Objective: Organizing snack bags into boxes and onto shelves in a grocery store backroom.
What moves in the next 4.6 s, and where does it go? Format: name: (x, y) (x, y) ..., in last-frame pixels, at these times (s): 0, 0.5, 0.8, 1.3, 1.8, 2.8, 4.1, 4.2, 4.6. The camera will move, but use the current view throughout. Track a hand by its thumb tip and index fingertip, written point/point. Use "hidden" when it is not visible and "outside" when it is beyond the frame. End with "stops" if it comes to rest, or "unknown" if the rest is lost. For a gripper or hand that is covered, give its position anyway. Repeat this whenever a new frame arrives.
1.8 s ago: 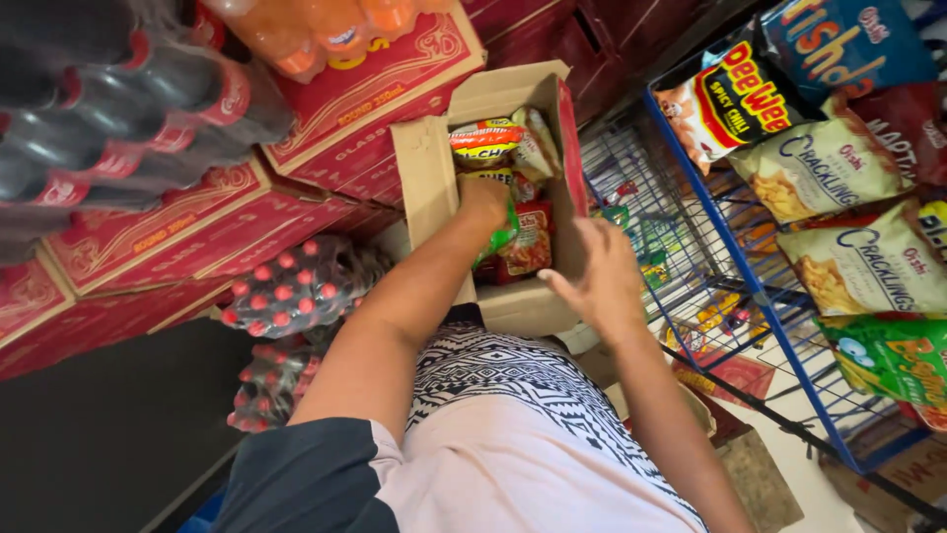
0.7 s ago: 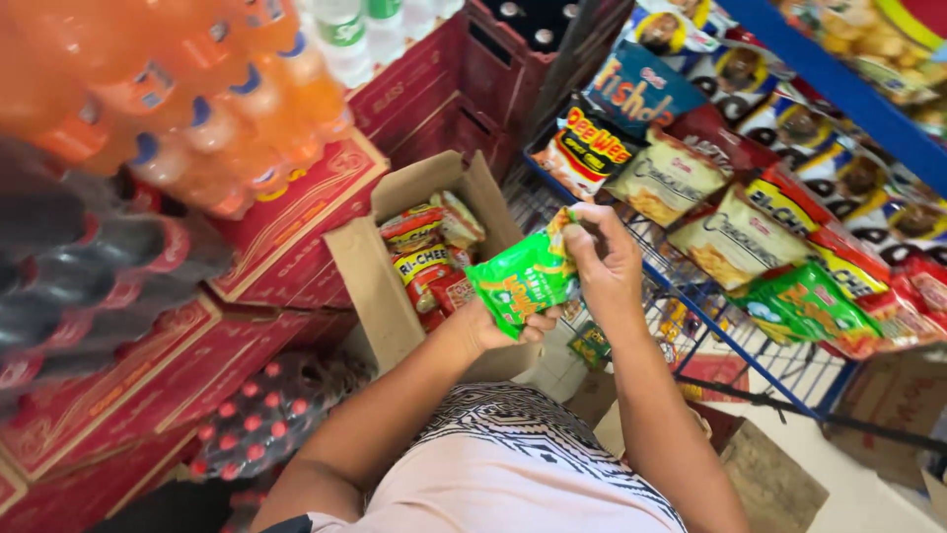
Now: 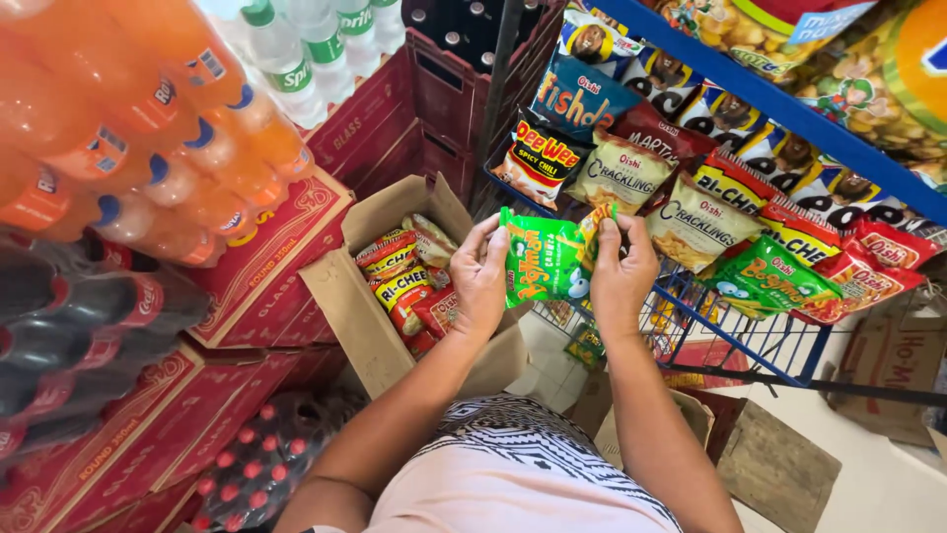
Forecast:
green Oishi Boogyman snack bag: (552, 258) (560, 257) (581, 254) (515, 233) (596, 264) (734, 371) (644, 300) (649, 300) (699, 314)
green Oishi Boogyman snack bag: (772, 280) (772, 280) (772, 280) (772, 280) (772, 280) (772, 280) (786, 285) (789, 285) (814, 289)
left hand: (502, 231)/(506, 214) (503, 229)/(501, 231) (510, 228)/(506, 217) (504, 216)/(500, 206) (582, 231)/(587, 241) (714, 307)/(699, 339) (638, 317)/(626, 305) (644, 319)/(632, 307) (687, 331)/(680, 314)
right hand: (608, 222)/(608, 225) (632, 229)/(629, 237) (649, 243)/(637, 256) (583, 269)/(581, 269) (641, 248)/(635, 248) (800, 382)/(781, 383) (793, 308)/(816, 302) (798, 307)/(818, 301) (836, 319)/(875, 305)

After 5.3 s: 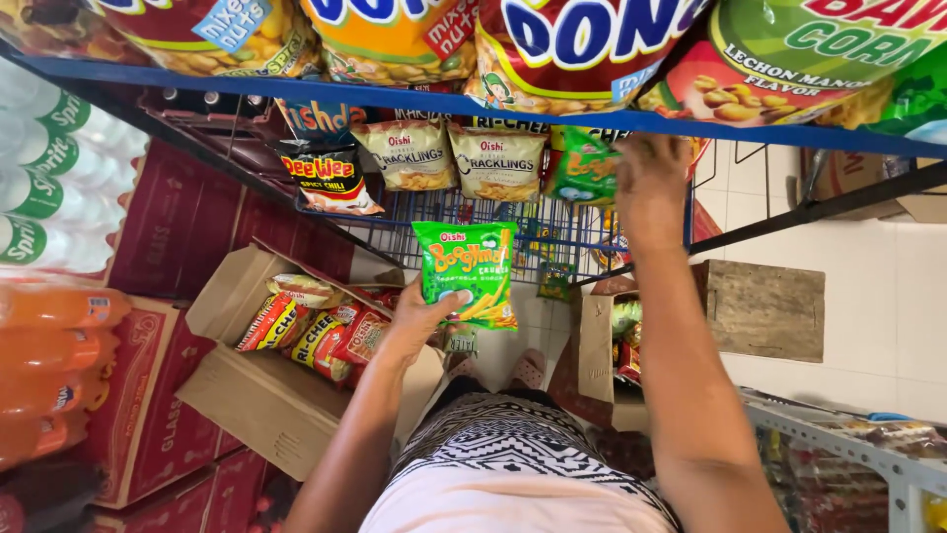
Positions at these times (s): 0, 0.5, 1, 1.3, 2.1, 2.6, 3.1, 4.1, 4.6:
green Oishi Boogyman snack bag: (466, 271) (508, 260) (432, 255) (443, 259) (483, 251) (562, 260) (648, 276) (666, 188) (656, 179)
green Oishi Boogyman snack bag: (586, 166) (575, 174) (576, 183) (576, 183) (587, 190) (592, 171) stops
left hand: (465, 295)/(458, 278) (505, 283)/(495, 257) (430, 284)/(431, 274) (437, 282)/(435, 267) (480, 278)/(473, 252) (555, 238)/(545, 232) (627, 258)/(615, 248) (627, 241)/(621, 199) (610, 234)/(615, 191)
right hand: (626, 164)/(617, 146) (596, 169)/(604, 136) (503, 235)/(496, 214) (503, 232)/(500, 208) (556, 236)/(560, 227) (588, 258)/(600, 243) (702, 269)/(678, 267) (695, 201)/(688, 159) (677, 192)/(675, 149)

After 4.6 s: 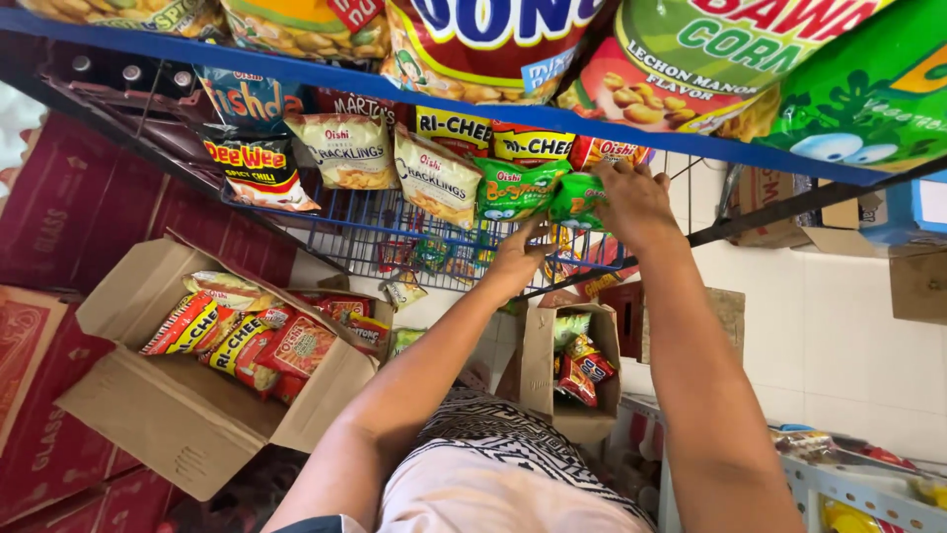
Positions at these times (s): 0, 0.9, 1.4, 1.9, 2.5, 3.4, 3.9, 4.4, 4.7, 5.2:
green Oishi Boogyman snack bag: (580, 201) (608, 201) (607, 191) (609, 191) (607, 193) (609, 175) (619, 181) (643, 191) stops
cream Oishi Cracklings bag: (436, 178) (441, 179) (436, 177) (432, 174) (432, 174) (416, 183) (445, 191) stops
red and yellow Ri-Chee bag: (188, 326) (188, 326) (188, 326) (188, 326) (188, 326) (188, 326) (188, 326) (188, 326) (199, 361) (239, 341)
left hand: (541, 253)/(546, 211) (483, 236)/(468, 231) (487, 243)/(470, 226) (489, 245)/(471, 217) (467, 227)/(434, 191) (483, 239)/(435, 176) (321, 311)/(299, 301) (241, 361)/(223, 356) (213, 345)/(193, 323) (224, 341)/(227, 338)
right hand: (599, 214)/(597, 174) (582, 240)/(591, 238) (555, 237)/(571, 217) (551, 240)/(568, 219) (558, 233)/(576, 231) (566, 206)/(581, 198) (566, 224)/(569, 229) (357, 330)/(355, 326) (275, 393)/(268, 387) (320, 395)/(315, 386)

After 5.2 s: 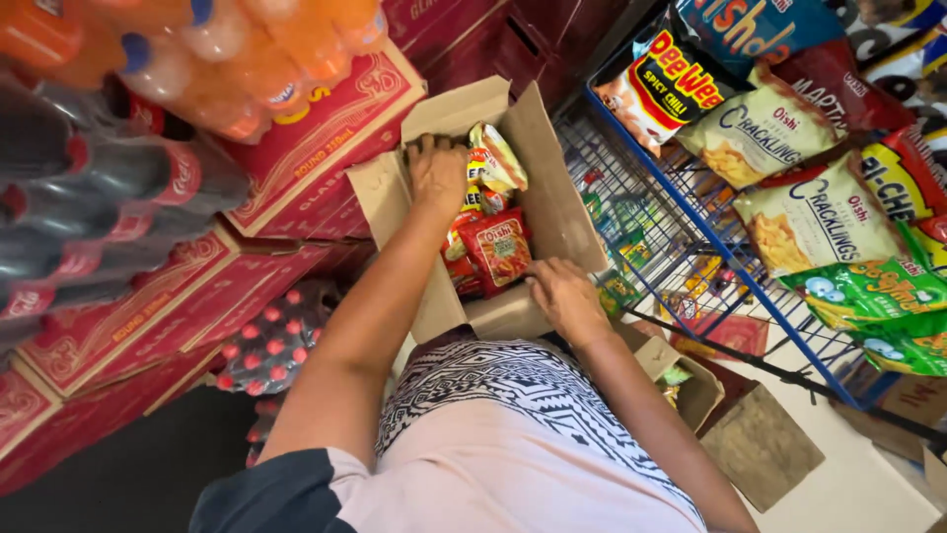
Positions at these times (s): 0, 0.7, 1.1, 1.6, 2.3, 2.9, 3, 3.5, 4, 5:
red and yellow Ri-Chee bag: (462, 170) (574, 191) (561, 195) (682, 200) (735, 163) (735, 156) (736, 154) (743, 156) (737, 158) (699, 148)
left hand: (458, 162)/(457, 160) (540, 106)/(546, 109) (550, 162)/(552, 157) (669, 152)/(662, 153) (689, 168)/(695, 136) (691, 160)/(694, 127) (690, 158)/(694, 126) (701, 170)/(695, 119) (702, 170)/(689, 133) (457, 148)/(448, 140)
right hand: (531, 286)/(530, 274) (577, 198)/(582, 176) (591, 207)/(605, 200) (665, 225)/(683, 215) (717, 193)/(728, 189) (722, 182)/(741, 176) (721, 181)/(740, 175) (733, 183)/(753, 179) (753, 184)/(748, 182) (513, 214)/(511, 204)

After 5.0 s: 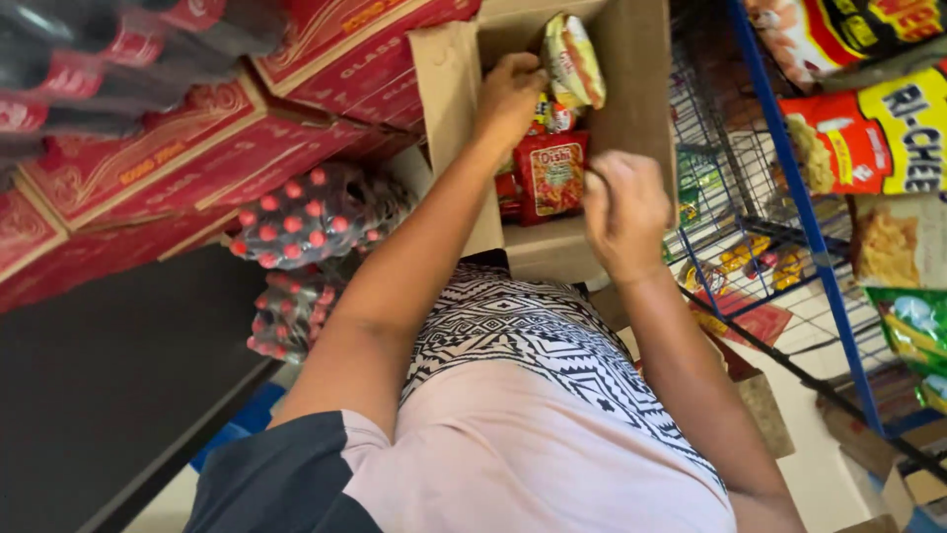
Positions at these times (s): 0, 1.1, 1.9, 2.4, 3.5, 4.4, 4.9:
cream Oishi Cracklings bag: (897, 243) (897, 243) (897, 243) (897, 243) hidden outside outside
cream Oishi Cracklings bag: (573, 62) (575, 98) (685, 220) (748, 304) (816, 363) (855, 247) (847, 247)
left hand: (544, 72)/(536, 58) (560, 139)/(564, 110) (694, 258)/(717, 206) (741, 330)/(760, 295) unknown
right hand: (600, 178)/(602, 166) (619, 86)/(613, 80) (800, 217)/(778, 217) (791, 339)/(784, 323) (804, 406)/(840, 424) (820, 297)/(889, 322) (821, 294)/(865, 308)

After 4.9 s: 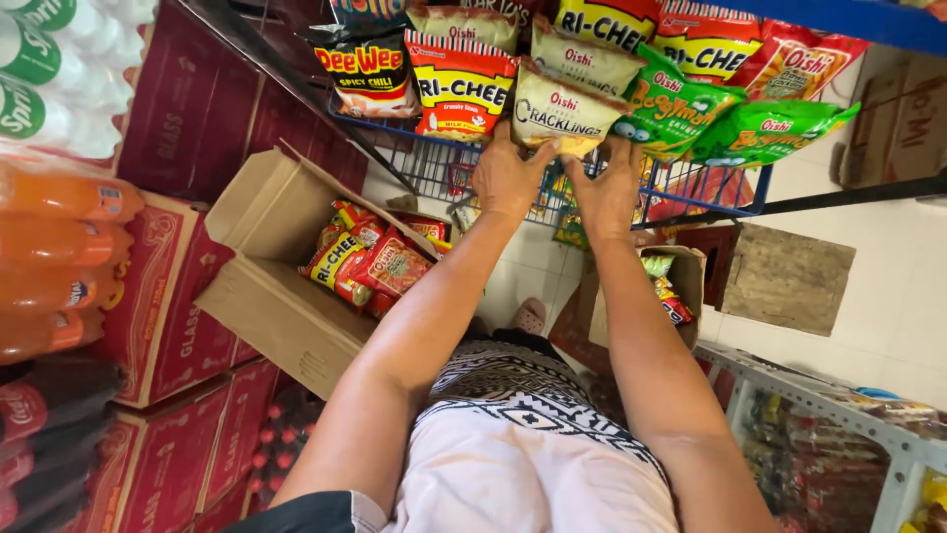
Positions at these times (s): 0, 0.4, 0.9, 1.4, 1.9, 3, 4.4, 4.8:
green Oishi Boogyman snack bag: (769, 135) (769, 135) (769, 144) (753, 114) (754, 111) (742, 116) stops
green Oishi Boogyman snack bag: (673, 107) (673, 107) (678, 115) (671, 108) (649, 110) stops
cream Oishi Cracklings bag: (564, 116) (562, 114) (557, 114) (535, 117) stops
red Oishi potato fries bag: (395, 266) (395, 266) (395, 266) (395, 266) (395, 266) (395, 266) (306, 261) (260, 217)
left hand: (558, 145)/(519, 128) (565, 153)/(510, 129) (643, 167)/(655, 133) (656, 141)/(674, 111) (612, 150)/(634, 82) (331, 246)/(332, 245) (293, 250)/(306, 230) (247, 211)/(264, 198)
right hand: (574, 159)/(601, 139) (571, 155)/(599, 149) (710, 178)/(767, 161) (685, 151)/(751, 111) (687, 151)/(755, 113) (333, 278)/(318, 270) (297, 240)/(296, 226) (335, 190)/(339, 182)

